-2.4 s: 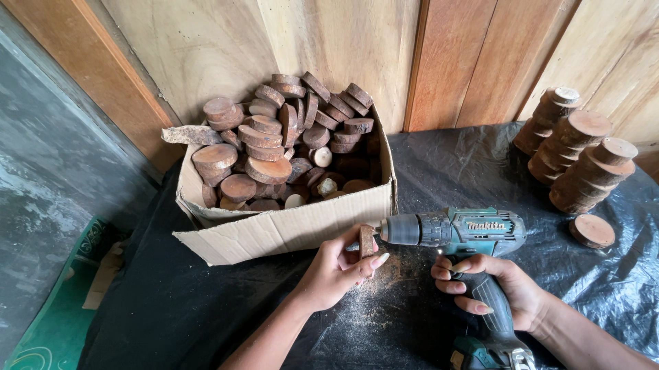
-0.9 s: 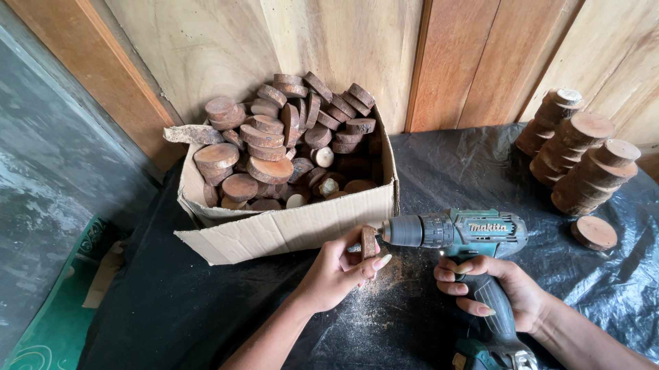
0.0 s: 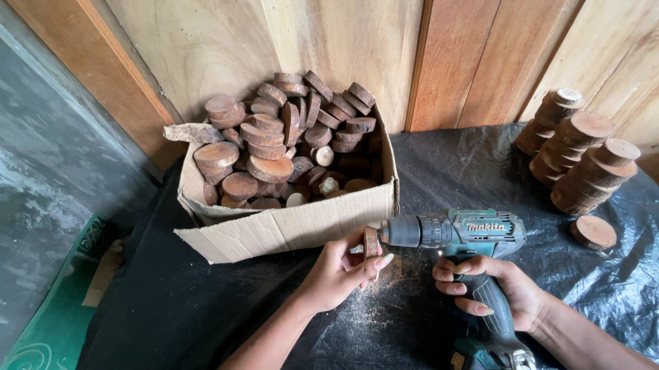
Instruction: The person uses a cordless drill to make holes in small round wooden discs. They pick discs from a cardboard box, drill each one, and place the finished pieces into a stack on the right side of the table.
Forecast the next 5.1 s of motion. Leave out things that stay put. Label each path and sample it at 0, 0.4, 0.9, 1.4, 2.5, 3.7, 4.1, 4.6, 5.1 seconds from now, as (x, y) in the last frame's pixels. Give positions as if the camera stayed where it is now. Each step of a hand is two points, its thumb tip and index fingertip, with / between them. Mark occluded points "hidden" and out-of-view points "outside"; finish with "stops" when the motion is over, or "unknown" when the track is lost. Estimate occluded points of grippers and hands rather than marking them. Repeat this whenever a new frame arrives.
left hand: (389, 262)/(384, 255) (389, 260)/(376, 262) (382, 254)/(385, 248) (377, 250)/(380, 242) (375, 249)/(378, 242) (385, 258)/(383, 250) (379, 258)/(380, 237) stops

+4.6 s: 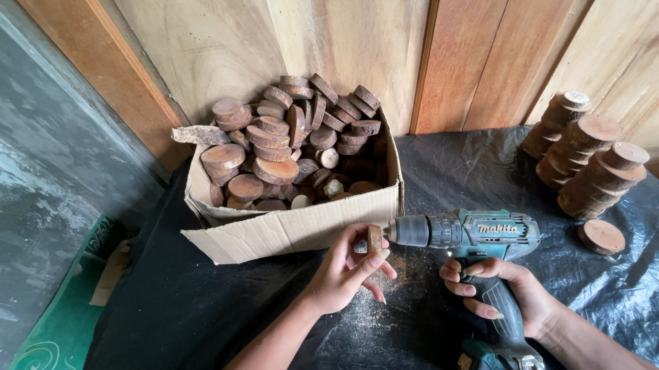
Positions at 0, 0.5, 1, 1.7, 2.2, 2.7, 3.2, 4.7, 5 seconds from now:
round wooden disc: (375, 241) (373, 240) (372, 240) (376, 245) (377, 243) (374, 239) (373, 241) (363, 232) (339, 238)
left hand: (381, 259)/(381, 238) (380, 259)/(380, 238) (381, 259)/(381, 241) (385, 264)/(387, 242) (385, 258)/(386, 239) (381, 255)/(382, 239) (381, 256)/(381, 243) (367, 241)/(374, 234) (322, 224)/(365, 224)

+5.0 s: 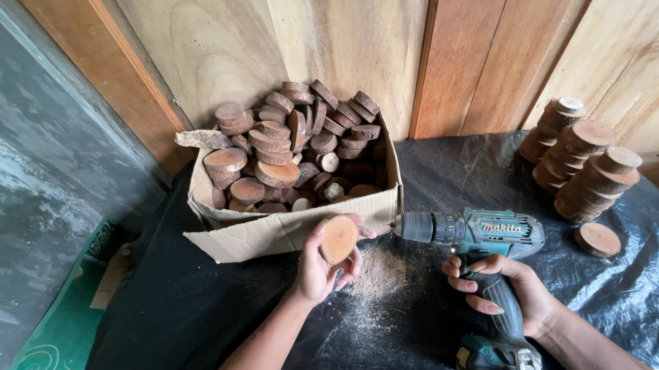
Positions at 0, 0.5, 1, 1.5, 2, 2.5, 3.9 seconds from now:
teal Makita cordless drill: (492, 247) (478, 245) (472, 244) stops
round wooden disc: (339, 239) (330, 241) (347, 249) (341, 251) (347, 244) (368, 253) (357, 257)
left hand: (323, 226)/(364, 226) (307, 221)/(360, 229) (338, 229)/(375, 237) (340, 221)/(365, 244) (372, 255)/(368, 239) (380, 275)/(365, 227) (387, 277)/(359, 223)
right hand: (476, 269)/(459, 269) (465, 262)/(449, 271) (459, 251)/(440, 264) (482, 281)/(469, 279) (486, 301)/(492, 287) (416, 293)/(409, 250) (368, 290)/(360, 238)

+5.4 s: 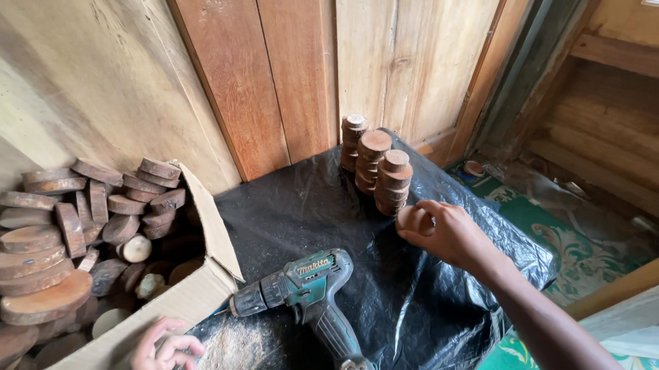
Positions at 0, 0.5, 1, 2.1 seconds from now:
left hand: (195, 363)/(178, 326) (194, 349)/(201, 356) unknown
right hand: (401, 236)/(415, 216) (394, 237)/(410, 208) (384, 234)/(409, 216) (334, 330)/(357, 318)

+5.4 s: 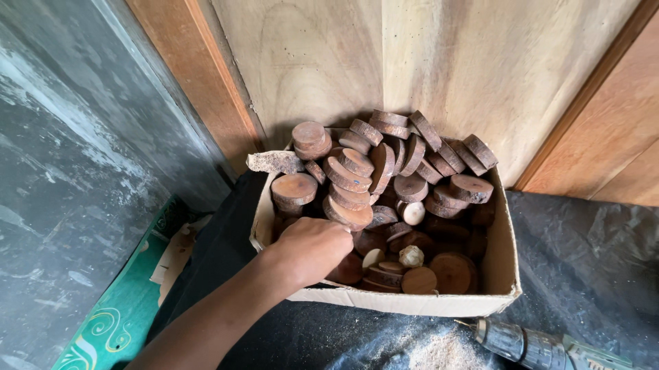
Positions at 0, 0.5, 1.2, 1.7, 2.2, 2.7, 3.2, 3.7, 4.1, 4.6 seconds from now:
teal Makita cordless drill: (587, 360) (587, 360) (587, 360) (587, 360) (587, 360) outside outside outside outside outside
round wooden disc: hidden (366, 241) (479, 360) outside outside outside (455, 365) (463, 369) outside (461, 366)
left hand: (311, 250)/(322, 263) (350, 233)/(349, 231) (445, 349)/(451, 315) (438, 338)/(498, 359) (452, 332)/(512, 354) (444, 337)/(504, 358) (425, 321)/(480, 329) (431, 328)/(488, 329) (441, 339)/(497, 349) (424, 321)/(494, 365)

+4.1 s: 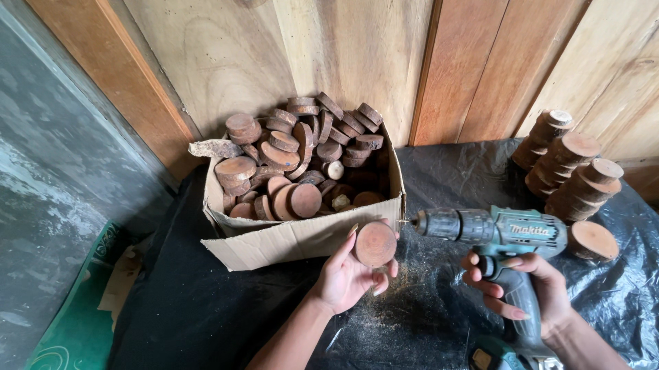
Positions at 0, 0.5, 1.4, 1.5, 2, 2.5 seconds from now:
teal Makita cordless drill: (517, 247) (484, 250) (480, 258) stops
left hand: (355, 230)/(392, 229) (344, 226)/(394, 243) (350, 229)/(389, 249) (351, 229)/(391, 259) (355, 229)/(389, 254) (358, 233)/(385, 261)
right hand: (512, 264)/(475, 260) (482, 266)/(457, 267) (473, 270)/(452, 272) stops

